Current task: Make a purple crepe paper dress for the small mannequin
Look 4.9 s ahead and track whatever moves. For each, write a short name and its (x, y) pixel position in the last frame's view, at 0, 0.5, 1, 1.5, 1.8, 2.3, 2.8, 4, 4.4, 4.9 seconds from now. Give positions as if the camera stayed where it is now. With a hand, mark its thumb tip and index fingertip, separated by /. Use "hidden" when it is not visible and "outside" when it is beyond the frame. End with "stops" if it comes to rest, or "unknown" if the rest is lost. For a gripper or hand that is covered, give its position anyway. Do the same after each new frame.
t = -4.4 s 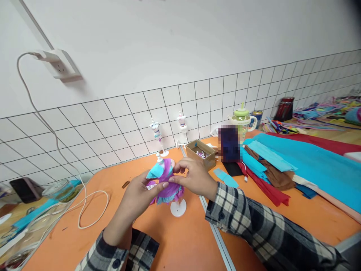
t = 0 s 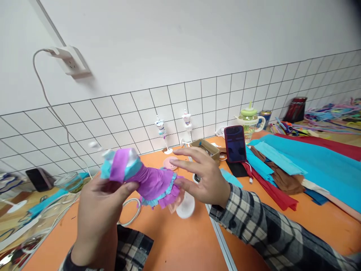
small mannequin in purple and blue paper dress: (148, 181) (158, 188) (166, 189) (171, 200) (174, 179) (162, 212) (166, 202) (180, 204) stops
left hand: (136, 183)/(134, 177) (152, 179)/(148, 175) (166, 183)/(161, 181) (173, 187)/(152, 162) (153, 175)/(155, 167) (154, 181)/(153, 173) (163, 190)/(153, 188) (137, 208)/(146, 205) (135, 213)/(141, 207) (170, 225)/(188, 206)
right hand: (173, 186)/(168, 167) (168, 183)/(167, 174) (168, 187)/(167, 171) (172, 195)/(168, 188) (179, 187)/(173, 183) (171, 222)/(163, 225) (172, 208)/(166, 213) (186, 210)/(181, 209) (190, 198)/(183, 196) (187, 166)/(180, 162)

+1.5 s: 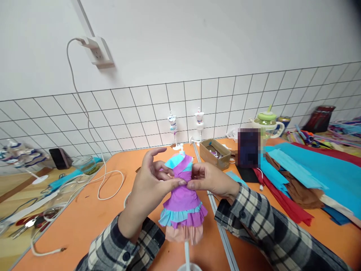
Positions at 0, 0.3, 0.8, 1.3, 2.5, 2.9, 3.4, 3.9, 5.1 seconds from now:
small mannequin in purple and blue paper dress: (182, 193) (189, 173) (176, 202) (178, 194) (187, 198) (186, 197) (187, 197) (181, 204) (184, 218)
white tape roll: (127, 200) (127, 200) hidden hidden (139, 201) (138, 200) (135, 200) stops
left hand: (186, 180)/(166, 154) (168, 167)/(169, 159) (168, 172)/(167, 164) (175, 182)/(166, 179) (145, 196)/(153, 194) (143, 200)/(149, 196) (174, 217)/(194, 202) (175, 226)/(188, 214) (178, 240)/(193, 233)
right hand: (184, 188)/(179, 181) (192, 181)/(187, 176) (183, 213)/(175, 215) (182, 201)/(176, 204) (191, 205)/(186, 203) (196, 195)/(189, 192) (195, 163)/(188, 159) (187, 163)/(188, 156) (190, 159)/(187, 156)

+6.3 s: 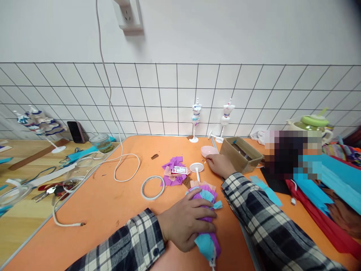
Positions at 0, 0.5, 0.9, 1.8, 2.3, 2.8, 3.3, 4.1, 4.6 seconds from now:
small mannequin in purple and blue paper dress: (205, 217) (206, 217) (210, 218) (217, 226) stops
white tape roll: (152, 187) (152, 187) (152, 187) (156, 186) (154, 181) (176, 176) (193, 198) (190, 207) (186, 206)
left hand: (203, 237)/(217, 233) (203, 239)/(219, 235) (204, 234)/(223, 236) (161, 195)/(162, 185) (151, 190)/(148, 188) (167, 173)/(175, 177) (188, 205)/(191, 208) (194, 214)/(190, 222) (192, 210)/(187, 216)
right hand: (208, 160)/(205, 159) (206, 157)/(204, 154) (217, 148)/(216, 141) (234, 191)/(225, 189) (233, 190)/(224, 188) (227, 191)/(218, 185) (202, 198)/(201, 190) (207, 217)/(205, 220) (203, 213)/(200, 216)

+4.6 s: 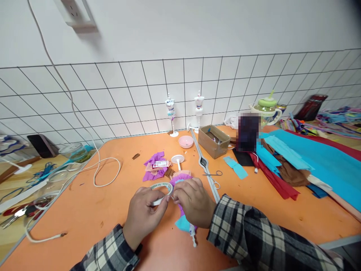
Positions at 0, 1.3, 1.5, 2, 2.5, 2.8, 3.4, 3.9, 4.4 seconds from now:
small mannequin in purple and blue paper dress: (184, 209) (184, 209) (185, 199) (183, 204) stops
white tape roll: (160, 193) (130, 179) stops
left hand: (168, 196)/(166, 203) (145, 178)/(143, 177) (166, 179)/(172, 194) (175, 191)/(177, 206) (175, 195)/(175, 211) (174, 199)/(176, 214) (175, 201)/(179, 214) (171, 195)/(178, 207) (173, 196)/(178, 205)
right hand: (177, 196)/(175, 200) (194, 185)/(183, 179) (194, 187)/(181, 184) (190, 196)/(176, 191) (192, 201)/(174, 197) (192, 204)/(173, 201) (192, 203)/(175, 203) (190, 202)/(172, 196) (190, 190)/(184, 180)

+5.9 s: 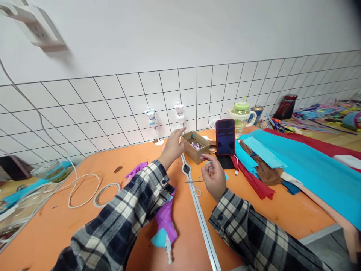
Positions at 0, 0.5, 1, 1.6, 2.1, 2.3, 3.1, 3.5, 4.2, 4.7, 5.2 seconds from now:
small mannequin in purple and blue paper dress: (165, 217) (165, 217) (173, 214) (175, 216) (175, 217) (175, 216) (177, 216) (178, 215) (180, 214) stops
left hand: (182, 141)/(186, 129) (143, 206)/(134, 221) (152, 229)/(158, 221) (168, 238)/(170, 219) (168, 237)/(171, 219) (168, 236)/(171, 219) (164, 228)/(170, 214) (164, 225)/(170, 214) (167, 226)/(173, 214) (168, 228)/(173, 213) (169, 229)/(172, 206)
right hand: (204, 170)/(202, 157) (177, 205)/(165, 189) (173, 219)/(157, 204) (182, 222)/(168, 216) (183, 223)/(170, 216) (181, 222)/(170, 215) (182, 220)/(170, 214) (182, 221)/(170, 215) (186, 219)/(172, 213) (189, 218)/(174, 212) (186, 214)/(173, 210)

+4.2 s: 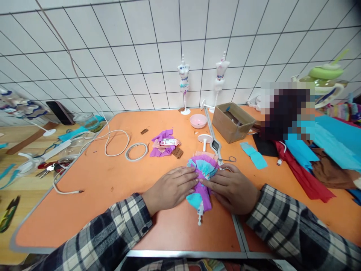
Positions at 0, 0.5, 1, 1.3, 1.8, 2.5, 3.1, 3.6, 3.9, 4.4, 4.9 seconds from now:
right hand: (213, 191)/(199, 182) (216, 191)/(201, 181) (214, 187)/(201, 180) (217, 185)/(201, 180) (214, 191)/(203, 180) (213, 186)/(203, 180) (213, 184)/(203, 179) (214, 184)/(203, 178) (214, 184)/(203, 179) (217, 183)/(206, 180) (219, 185)/(208, 182)

